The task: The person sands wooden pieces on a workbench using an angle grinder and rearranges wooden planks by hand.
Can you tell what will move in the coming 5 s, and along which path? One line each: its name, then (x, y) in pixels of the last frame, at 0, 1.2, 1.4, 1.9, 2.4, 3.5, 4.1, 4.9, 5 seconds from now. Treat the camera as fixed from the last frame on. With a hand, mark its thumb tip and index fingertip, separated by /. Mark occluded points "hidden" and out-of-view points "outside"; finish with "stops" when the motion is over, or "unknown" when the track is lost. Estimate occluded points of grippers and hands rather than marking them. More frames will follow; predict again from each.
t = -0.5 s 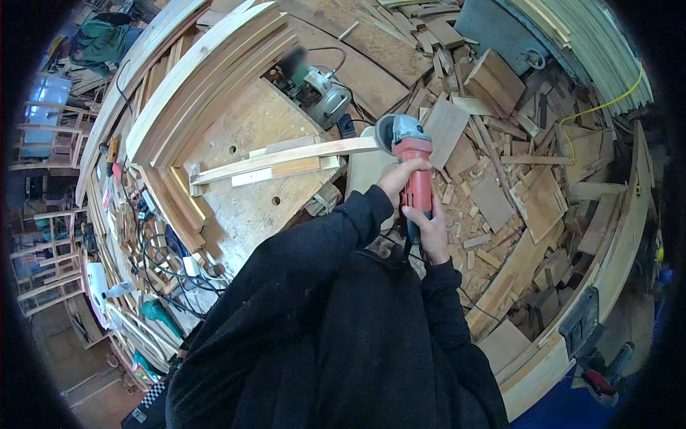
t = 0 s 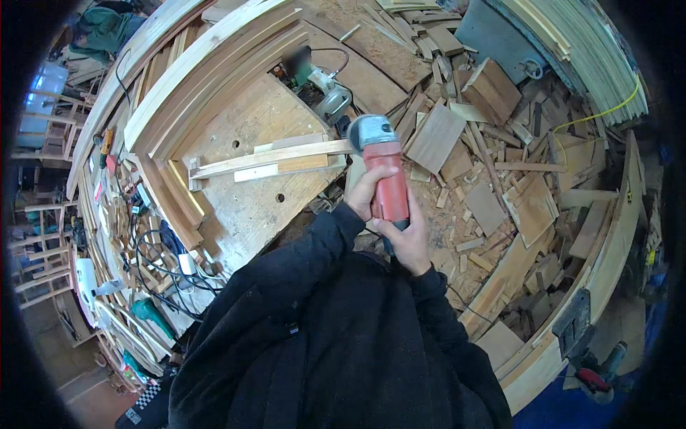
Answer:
red angle grinder: (386, 172) (395, 173) (432, 181) (428, 172) (431, 165) (423, 164) (443, 179) (401, 171) (392, 170)
left hand: (393, 167)/(400, 168) (401, 166)/(407, 168) (444, 174)/(438, 175) (440, 171)/(434, 170) (442, 163)/(434, 162) (430, 161)/(425, 161) (451, 176)/(443, 176) (411, 164)/(410, 166) (402, 162)/(405, 164)
right hand: (378, 221)/(407, 180) (386, 220)/(414, 181) (424, 215)/(434, 192) (429, 217)/(439, 184) (435, 209)/(444, 176) (429, 209)/(439, 173) (446, 210)/(447, 189) (395, 213)/(411, 180) (386, 213)/(408, 177)

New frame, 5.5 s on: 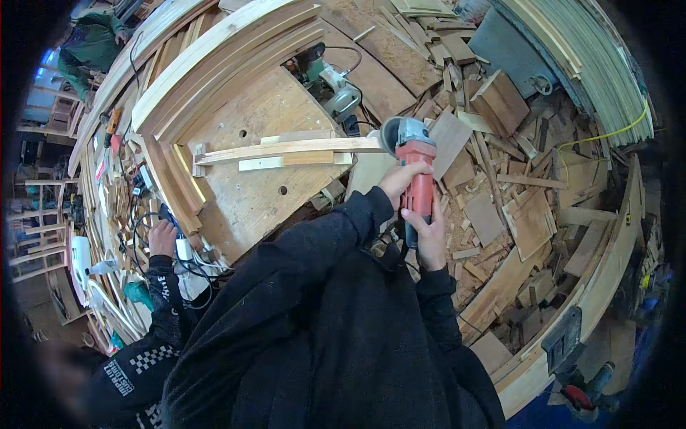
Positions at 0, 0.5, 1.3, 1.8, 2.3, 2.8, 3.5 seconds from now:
red angle grinder: (415, 173) (403, 176) (378, 179) (425, 182) (440, 186) (434, 181) (454, 189)
left hand: (429, 168)/(425, 171) (413, 172)/(415, 174) (384, 178)/(395, 179) (435, 180)/(431, 176) (448, 185)/(440, 184) (443, 182)/(436, 178) (464, 189)/(455, 188)
right hand: (406, 211)/(422, 185) (391, 220)/(418, 187) (369, 229)/(404, 189) (414, 225)/(436, 193) (443, 218)/(440, 198) (437, 222)/(444, 191) (449, 227)/(458, 200)

